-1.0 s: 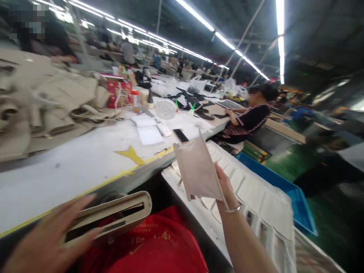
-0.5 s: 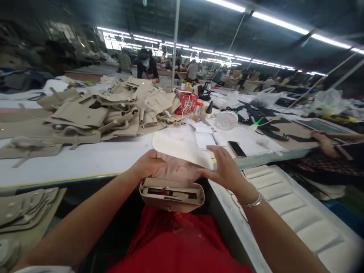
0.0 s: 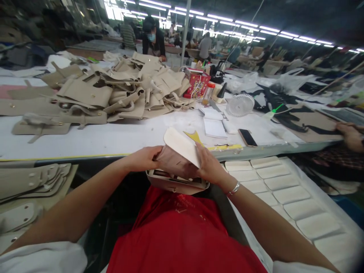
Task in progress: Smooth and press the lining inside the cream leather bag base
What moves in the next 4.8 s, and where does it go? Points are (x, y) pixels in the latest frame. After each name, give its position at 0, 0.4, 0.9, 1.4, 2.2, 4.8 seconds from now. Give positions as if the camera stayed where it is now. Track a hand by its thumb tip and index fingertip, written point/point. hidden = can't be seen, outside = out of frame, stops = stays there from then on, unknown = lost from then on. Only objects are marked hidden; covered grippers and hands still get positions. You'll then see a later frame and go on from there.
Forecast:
cream leather handbag shell: (176, 181) (174, 183) (174, 183) (176, 176) (178, 176) (183, 177)
bag lining with oval cream base: (180, 152) (177, 162) (173, 172) (175, 172) (179, 173) (181, 175)
right hand: (195, 167)/(196, 143) (189, 176)/(192, 153) (183, 180)/(178, 165) (177, 183)/(175, 169) (205, 181)/(202, 176) unknown

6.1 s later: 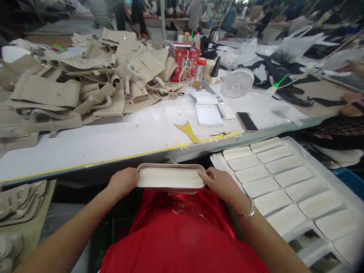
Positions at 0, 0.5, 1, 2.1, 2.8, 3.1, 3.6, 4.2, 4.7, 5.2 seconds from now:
left hand: (140, 173)/(136, 178) (139, 173)/(138, 179) (132, 172)/(133, 183) (140, 171)/(136, 181) (139, 170)/(135, 181) (139, 173)/(135, 180) (145, 172)/(137, 178) (174, 187)/(178, 180) (187, 201)/(196, 187) (188, 204)/(196, 188)
right hand: (205, 172)/(208, 180) (206, 182)/(206, 186) (205, 182)/(205, 189) (202, 179)/(207, 186) (203, 178)/(207, 185) (202, 179)/(207, 186) (203, 177)/(206, 184) (203, 177)/(205, 185) (201, 173)/(203, 183) (200, 178)/(203, 180)

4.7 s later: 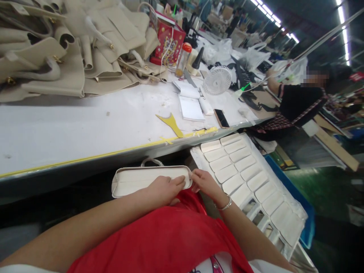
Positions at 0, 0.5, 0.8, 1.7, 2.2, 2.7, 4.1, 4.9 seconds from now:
cream leather handbag shell: (152, 181) (152, 181) (151, 179) (158, 178) (156, 177) (159, 183) (156, 182) (155, 182)
bag lining with oval cream base: (152, 180) (152, 180) (152, 178) (158, 178) (156, 178) (159, 183) (156, 182) (155, 181)
left hand: (177, 201)/(185, 184) (178, 204)/(185, 186) (182, 204)/(186, 184) (123, 177)/(111, 181) (125, 176)/(115, 181) (169, 173)/(174, 166) (146, 175)/(156, 174) (121, 176)/(129, 174)
right hand: (190, 171)/(192, 180) (190, 175)/(191, 177) (186, 175)/(191, 177) (181, 175)/(191, 181) (185, 172)/(192, 178) (185, 175)/(182, 165) (166, 172)/(170, 169) (132, 174)/(136, 169)

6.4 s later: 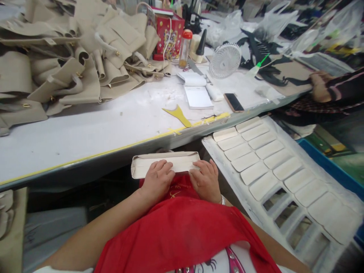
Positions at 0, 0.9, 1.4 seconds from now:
left hand: (172, 174)/(171, 176) (172, 170)/(170, 171) (169, 167)/(169, 170)
right hand: (191, 172)/(190, 173) (191, 170)/(198, 174) (181, 169)/(175, 175)

